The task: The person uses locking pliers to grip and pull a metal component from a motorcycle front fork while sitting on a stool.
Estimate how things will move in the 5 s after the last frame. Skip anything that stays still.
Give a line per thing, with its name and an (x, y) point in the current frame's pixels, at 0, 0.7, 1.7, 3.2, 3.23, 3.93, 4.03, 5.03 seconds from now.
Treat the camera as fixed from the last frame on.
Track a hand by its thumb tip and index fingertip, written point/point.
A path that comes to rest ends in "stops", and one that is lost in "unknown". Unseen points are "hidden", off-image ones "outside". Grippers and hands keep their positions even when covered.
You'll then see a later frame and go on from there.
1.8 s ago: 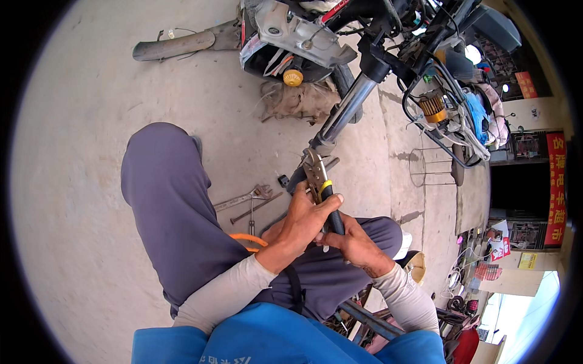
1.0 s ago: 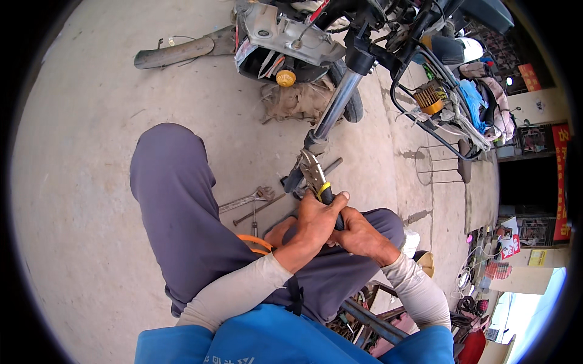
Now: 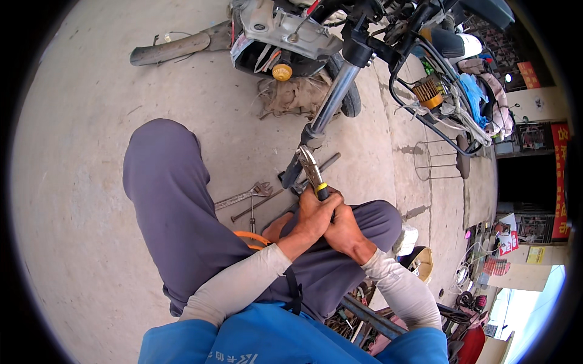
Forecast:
locking pliers with black and yellow handle: (320, 187) (319, 187) (332, 184) (318, 193) (318, 193) (310, 190) (311, 190) (325, 204)
left hand: (336, 196)/(335, 198) (332, 199)/(331, 196) (336, 214)/(346, 217) (326, 206)/(335, 194) (326, 207)/(335, 195) (317, 200)/(328, 190) (316, 200)/(329, 191) (330, 219)/(335, 210)
right hand: (313, 217)/(316, 205) (317, 219)/(328, 212) (344, 220)/(357, 204) (372, 241)/(352, 257) (369, 243)/(350, 256) (345, 247)/(358, 241) (352, 250)/(353, 249) (337, 249)/(334, 223)

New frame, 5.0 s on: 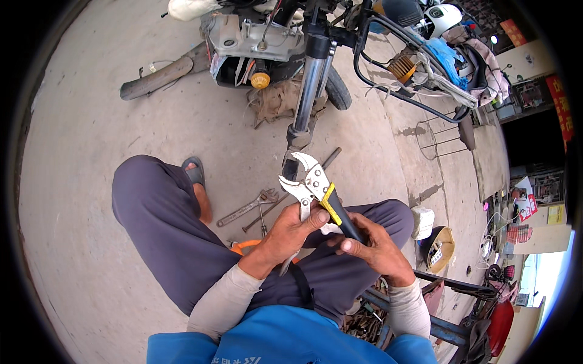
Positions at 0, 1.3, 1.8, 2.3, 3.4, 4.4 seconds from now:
locking pliers with black and yellow handle: (322, 200) (329, 193) (329, 181) (320, 178) (324, 183) (314, 189)
left hand: (328, 214)/(334, 204) (349, 201)/(339, 197) (349, 190)/(334, 179) (343, 187)/(331, 177) (352, 192)/(326, 192) (335, 193)/(320, 193)
right hand: (340, 243)/(337, 217) (335, 229)/(339, 214) (337, 219)/(336, 200) (327, 218)/(326, 194) (339, 230)/(331, 214) (319, 228)/(312, 216)

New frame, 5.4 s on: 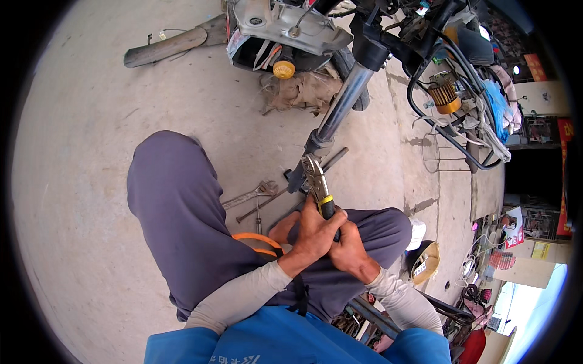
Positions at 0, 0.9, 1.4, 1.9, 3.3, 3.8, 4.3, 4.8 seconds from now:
locking pliers with black and yellow handle: (325, 200) (323, 199) (321, 201) (314, 202) (284, 213) (289, 218) (272, 216) (261, 216)
left hand: (344, 212)/(331, 204) (342, 212)/(332, 202) (338, 214)/(329, 197) (335, 221)/(324, 203) (284, 231)/(285, 208) (300, 235)/(302, 214) (295, 238)/(297, 210) (289, 239)/(290, 210)
right hand: (321, 234)/(319, 216) (320, 232)/(321, 211) (316, 228)/(318, 207) (319, 233)/(324, 207) (323, 260)/(338, 245) (331, 255)/(343, 241) (328, 253)/(344, 238) (322, 248)/(315, 260)

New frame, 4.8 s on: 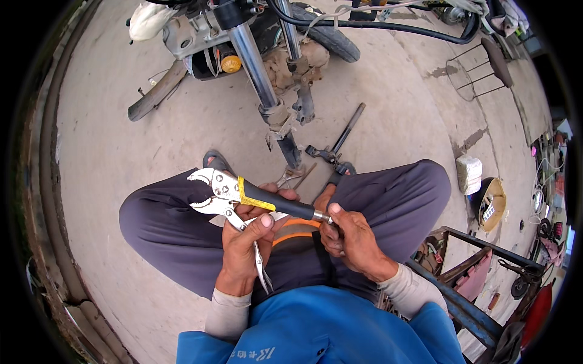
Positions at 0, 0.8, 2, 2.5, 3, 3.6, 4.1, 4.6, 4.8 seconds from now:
locking pliers with black and yellow handle: (247, 200) (260, 203) (269, 196) (276, 196) (281, 207) (297, 204) (329, 185) (364, 172) (354, 178)
left hand: (270, 216)/(273, 187) (280, 221)/(287, 193) (286, 211)/(293, 189) (293, 216)/(301, 195) (293, 207)/(299, 201) (314, 199)/(314, 202) (347, 187)/(345, 190) (360, 194)/(367, 191) (367, 201)/(371, 192)
right hand: (327, 218)/(330, 232) (325, 232)/(342, 225) (345, 218)/(342, 239) (358, 205)/(349, 239) (305, 248)/(308, 199) (304, 242)/(304, 202) (341, 218)/(365, 209) (382, 205)/(391, 196) (371, 208)/(381, 195)

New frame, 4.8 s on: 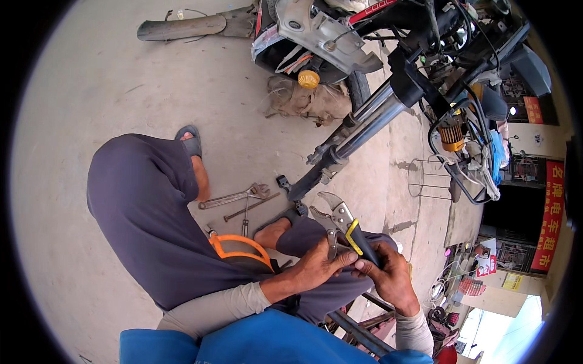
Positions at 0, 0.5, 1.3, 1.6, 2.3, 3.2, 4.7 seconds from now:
locking pliers with black and yellow handle: (347, 235) (352, 217) (340, 211) (335, 210) (329, 211) (320, 210) (318, 212)
left hand: (356, 256)/(350, 248) (362, 244)/(354, 229) (355, 230)/(336, 213) (357, 232)/(330, 211) (345, 226)/(324, 211) (339, 232)/(317, 216) (329, 226)/(317, 204)
right hand: (358, 262)/(362, 254) (359, 249)/(366, 238) (340, 244)/(352, 233) (329, 252)/(344, 233) (318, 261)/(314, 230) (306, 249)/(304, 224) (299, 248)/(309, 226)

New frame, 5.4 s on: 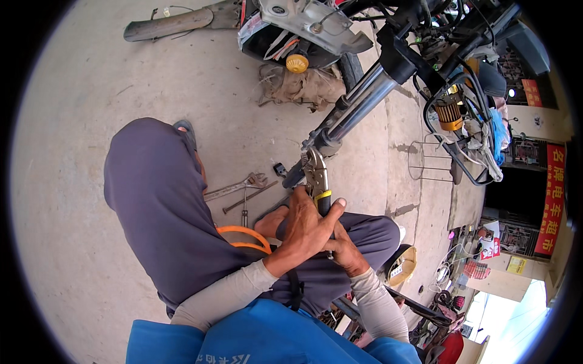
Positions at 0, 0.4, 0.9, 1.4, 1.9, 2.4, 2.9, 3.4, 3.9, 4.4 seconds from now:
locking pliers with black and yellow handle: (321, 196) (318, 194) (312, 194) (309, 195) (305, 195) (264, 197) (244, 195) (237, 198) stops
left hand: (339, 205)/(311, 197) (338, 201)/(312, 195) (340, 212)/(306, 190) (323, 216)/(311, 191) (320, 216)/(308, 184) (272, 226)/(266, 211) (238, 216)/(247, 195) (228, 215)/(235, 192) (232, 217)/(238, 187) (241, 212)/(239, 192)
right hand: (311, 247)/(311, 212) (312, 242)/(309, 209) (306, 245)/(301, 202) (299, 241)/(299, 192) (294, 242)/(296, 198) (231, 237)/(284, 195) (222, 235)/(271, 188) (233, 235)/(262, 187) (245, 224)/(243, 192) (248, 221)/(229, 215)

